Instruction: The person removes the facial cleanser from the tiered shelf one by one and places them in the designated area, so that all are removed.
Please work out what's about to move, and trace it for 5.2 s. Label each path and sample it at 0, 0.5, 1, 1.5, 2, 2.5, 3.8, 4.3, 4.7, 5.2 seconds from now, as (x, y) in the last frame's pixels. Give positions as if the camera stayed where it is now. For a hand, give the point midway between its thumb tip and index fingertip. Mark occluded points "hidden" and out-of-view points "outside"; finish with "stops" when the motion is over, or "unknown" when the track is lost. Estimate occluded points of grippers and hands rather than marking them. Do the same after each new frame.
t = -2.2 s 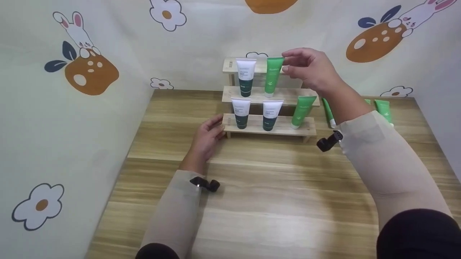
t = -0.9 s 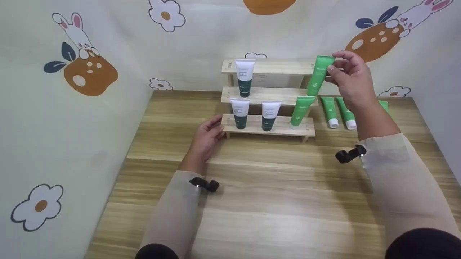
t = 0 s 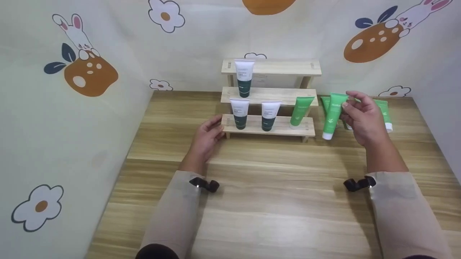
green cleanser tube: (333, 116) (332, 134) (329, 141) (326, 146) stops
right hand: (340, 99) (337, 117) (331, 124) (328, 126) (325, 129) (327, 130) (330, 103) (317, 81) (289, 68) (261, 65)

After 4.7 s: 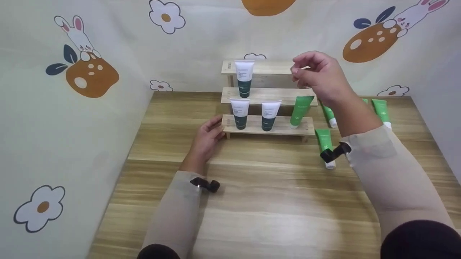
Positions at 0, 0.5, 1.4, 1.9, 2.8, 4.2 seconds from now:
white and dark green cleanser tube: (244, 79) (244, 79) (246, 80) (267, 77) (319, 79) (349, 127)
right hand: (289, 69) (261, 65) (248, 67) (271, 62) (326, 64) (357, 110)

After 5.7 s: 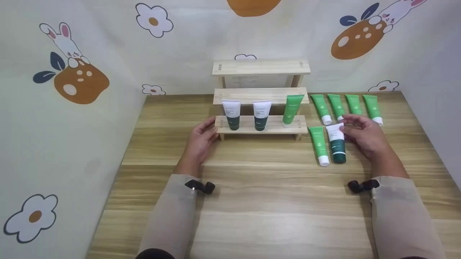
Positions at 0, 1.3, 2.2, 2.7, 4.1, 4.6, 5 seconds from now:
green cleanser tube: (291, 110) (291, 110) (291, 110) (291, 110) (302, 110) (326, 107) (341, 115)
right hand: (337, 124) (340, 118) (310, 104) (300, 100) (310, 99) (334, 91) (350, 98)

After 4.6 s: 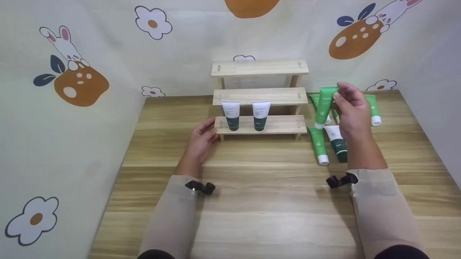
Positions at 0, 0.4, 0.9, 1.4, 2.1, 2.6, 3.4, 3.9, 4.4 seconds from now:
green cleanser tube: (325, 106) (340, 114) (354, 120) (359, 127) (360, 139) (359, 143) stops
right hand: (332, 91) (348, 97) (362, 102) (365, 108) (360, 116) (358, 120) stops

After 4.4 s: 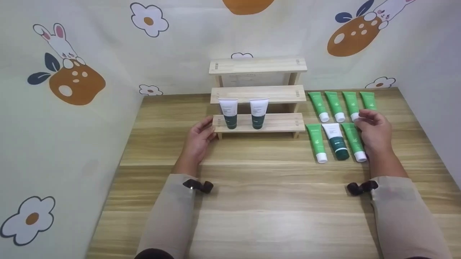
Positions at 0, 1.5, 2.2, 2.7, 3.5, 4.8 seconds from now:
white and dark green cleanser tube: (258, 114) (258, 114) (258, 114) (258, 113) (284, 114) (365, 117)
right hand: (354, 117) (293, 111) (271, 103) (263, 104) (290, 101) (374, 95)

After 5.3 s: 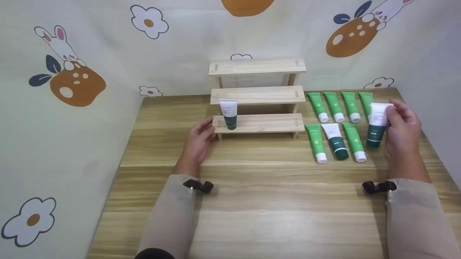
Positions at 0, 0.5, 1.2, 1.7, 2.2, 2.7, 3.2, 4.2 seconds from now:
white and dark green cleanser tube: (377, 125) (379, 130) (377, 139) (375, 140) stops
right hand: (385, 103) (386, 109) (379, 118) (375, 121) (373, 122) (372, 122) (376, 117) (302, 110)

